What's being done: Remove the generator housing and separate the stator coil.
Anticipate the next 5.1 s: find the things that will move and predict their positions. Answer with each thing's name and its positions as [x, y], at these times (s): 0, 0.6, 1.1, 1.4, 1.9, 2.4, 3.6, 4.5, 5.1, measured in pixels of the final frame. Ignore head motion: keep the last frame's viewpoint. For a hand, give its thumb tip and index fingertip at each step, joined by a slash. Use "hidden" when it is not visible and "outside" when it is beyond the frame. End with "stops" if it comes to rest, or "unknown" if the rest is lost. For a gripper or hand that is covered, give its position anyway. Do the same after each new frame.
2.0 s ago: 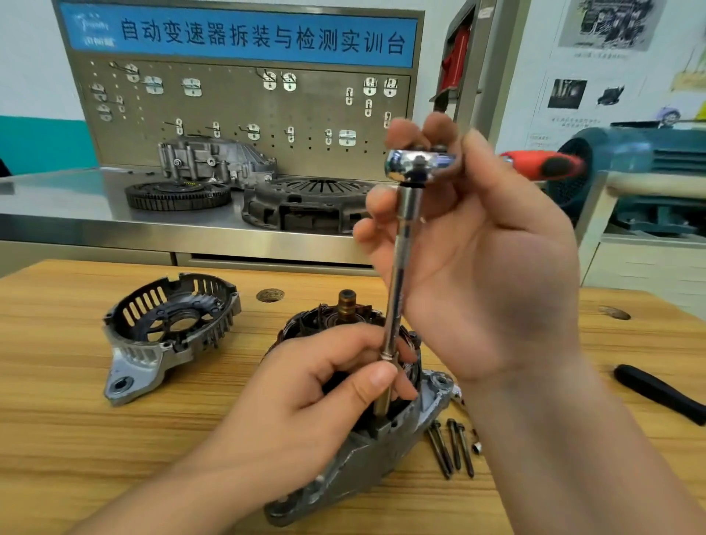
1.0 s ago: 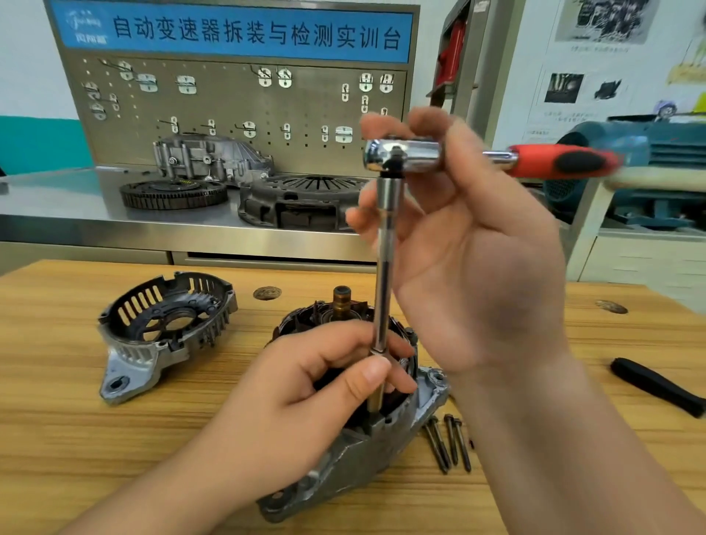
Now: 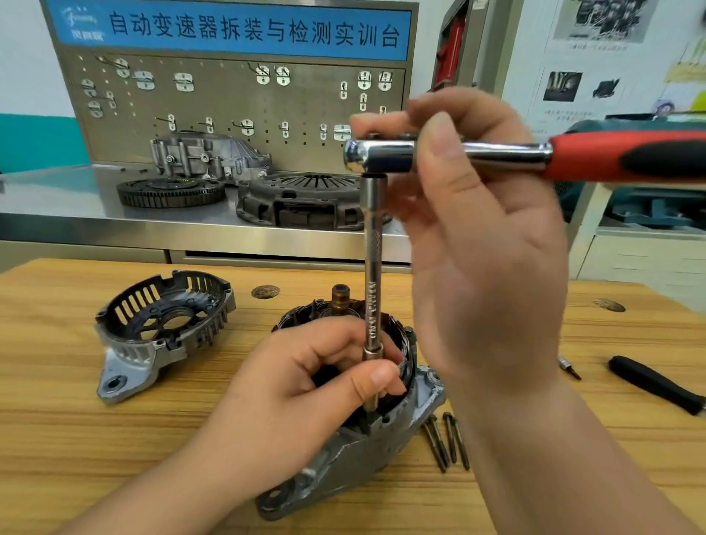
red-handled ratchet wrench with extension and socket: [452, 154] [437, 154] [441, 152] [432, 147] [439, 150] [429, 151] [458, 153] [423, 158] [421, 159]
left hand: [393, 363]/[409, 356] [393, 360]/[411, 354] [396, 365]/[411, 355] [395, 370]/[409, 350] [395, 366]/[409, 356] [390, 370]/[407, 368] [387, 355]/[394, 369] [395, 359]/[409, 368] [392, 361]/[415, 366]
right hand: [412, 139]/[406, 128] [420, 134]/[402, 128] [426, 134]/[408, 123] [418, 134]/[407, 100] [416, 134]/[405, 98] [414, 139]/[397, 121] [416, 142]/[413, 125] [441, 135]/[405, 128] [436, 130]/[403, 116]

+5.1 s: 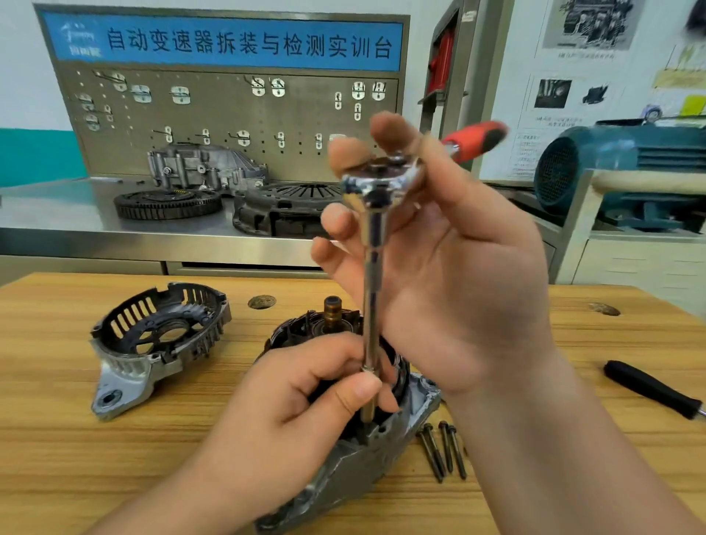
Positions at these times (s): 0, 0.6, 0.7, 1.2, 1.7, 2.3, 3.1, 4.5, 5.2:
red-handled ratchet wrench with extension and socket: [403, 176] [406, 181] [389, 177] [452, 159] [447, 167] [413, 161] [388, 149] [502, 210] [622, 190]
long dark bolt: hidden hidden hidden hidden hidden [386, 408] [520, 477] [439, 452] [439, 452]
left hand: [381, 373]/[405, 377] [387, 381]/[406, 372] [386, 384]/[399, 375] [353, 355]/[383, 339] [343, 364]/[373, 354] [320, 365]/[349, 362] [317, 359]/[351, 359] [359, 372]/[381, 374] [349, 397]/[368, 354]
right hand: [415, 149]/[382, 138] [407, 144]/[362, 137] [390, 159]/[347, 137] [398, 196]/[377, 200] [351, 442]/[374, 414] [386, 399]/[392, 409] [501, 431]/[519, 445] [505, 142]/[382, 148] [608, 133]/[584, 161]

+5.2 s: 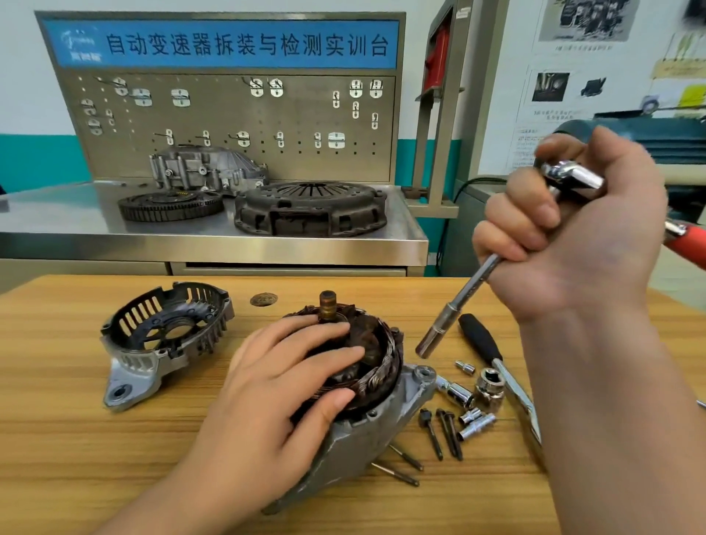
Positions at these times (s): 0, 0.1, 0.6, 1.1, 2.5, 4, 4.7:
red-handled ratchet wrench with extension and socket: [590, 185] [597, 183] [554, 196] [511, 205] [365, 202] [358, 198] [361, 205]
generator body with stator coil and rotor: [342, 395] [343, 394] [333, 391] [328, 390] [323, 404] [319, 388] [319, 388]
left hand: [344, 383]/[362, 344] [336, 385]/[360, 347] [285, 364]/[301, 307] [273, 358]/[286, 307] [299, 336]/[329, 324] [334, 346]/[357, 345] [336, 348]/[359, 334]
right hand: [579, 132]/[553, 160] [589, 138]/[564, 161] [540, 152]/[522, 177] [495, 156]/[474, 182] [296, 174]/[282, 207] [303, 182]/[273, 126] [315, 169]/[275, 93]

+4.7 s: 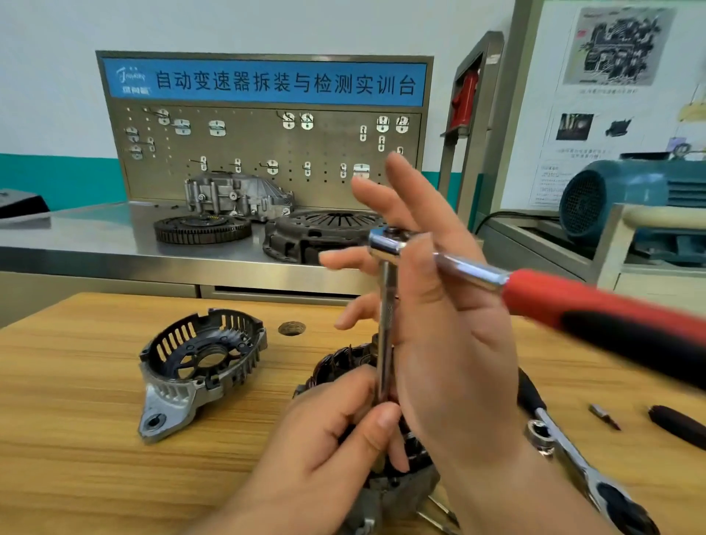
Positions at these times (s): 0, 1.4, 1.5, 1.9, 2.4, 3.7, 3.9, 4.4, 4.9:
red-handled ratchet wrench with extension and socket: [447, 263] [453, 257] [446, 283] [443, 252] [442, 249] [450, 271] [451, 275] [451, 285] [444, 286]
left hand: [405, 404]/[423, 387] [417, 417]/[430, 431] [414, 426]/[433, 422] [418, 410]/[437, 432] [413, 407]/[435, 424] [409, 411]/[417, 426] unknown
right hand: [422, 234]/[386, 161] [431, 220]/[380, 171] [400, 215]/[379, 174] [467, 220]/[374, 183] [464, 209]/[359, 182] [449, 218]/[344, 185] unknown

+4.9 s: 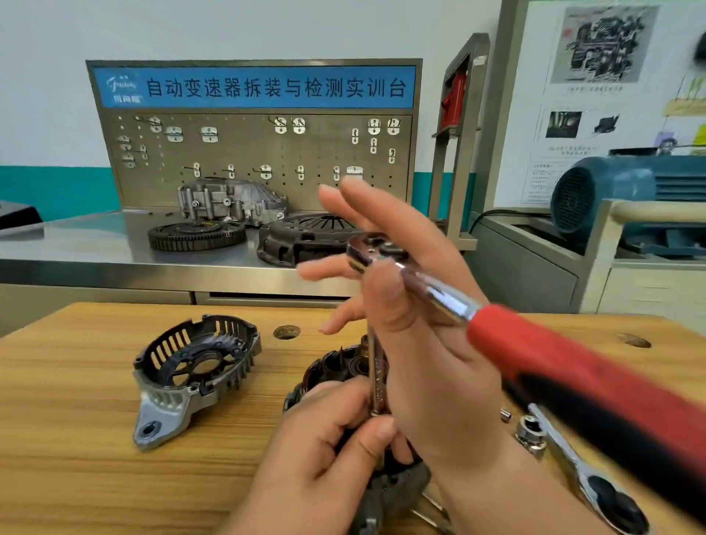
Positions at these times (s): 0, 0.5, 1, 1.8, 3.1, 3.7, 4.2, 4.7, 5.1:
red-handled ratchet wrench with extension and socket: [425, 287] [441, 276] [450, 275] [419, 242] [420, 261] [442, 248] [441, 258] [446, 262] [421, 243]
left hand: [395, 425]/[419, 407] [400, 424]/[418, 408] [398, 412]/[407, 421] [400, 414]/[412, 423] [394, 411]/[410, 402] [392, 412]/[406, 422] [393, 413]/[408, 431] [394, 405]/[409, 420] [397, 418]/[409, 416]
right hand: [391, 266]/[314, 288] [402, 244]/[341, 203] [437, 308]/[339, 305] [431, 225]/[341, 198] [353, 223]/[320, 167] [380, 230]/[343, 192] [397, 236]/[377, 165] [363, 252]/[344, 259] [401, 216]/[345, 184]

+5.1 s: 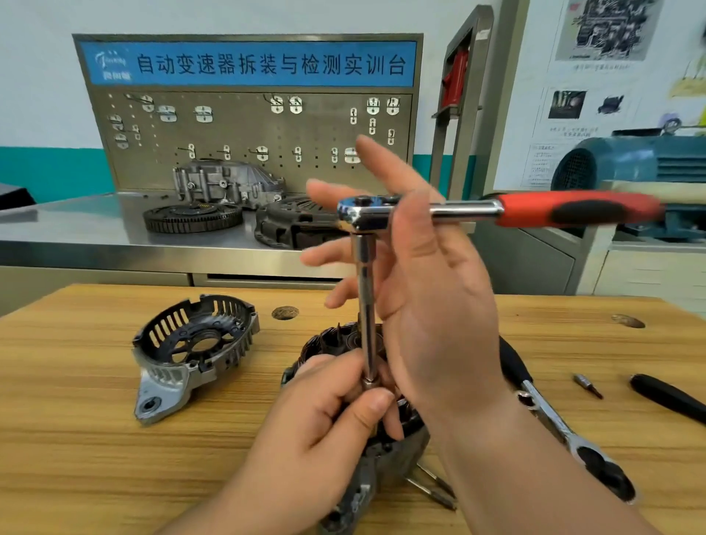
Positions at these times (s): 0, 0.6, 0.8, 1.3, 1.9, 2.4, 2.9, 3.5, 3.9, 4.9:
red-handled ratchet wrench with extension and socket: [419, 212] [436, 230] [434, 224] [438, 245] [445, 260] [424, 215] [446, 242] [451, 242] [449, 216] [429, 210]
left hand: [394, 388]/[406, 387] [391, 382]/[403, 385] [391, 378]/[406, 381] [392, 381]/[407, 381] [394, 390]/[409, 364] [379, 321]/[409, 355] [375, 303]/[386, 373] [397, 319]/[411, 374] [392, 344]/[414, 363] [417, 338]/[434, 358]
right hand: [398, 181]/[342, 149] [412, 172]/[315, 193] [397, 176]/[312, 166] [356, 228]/[319, 243] [354, 220]/[328, 243] [410, 173]/[375, 198] [368, 168]/[330, 242] [375, 188]/[339, 207] [392, 177]/[354, 205] [439, 167]/[337, 163]

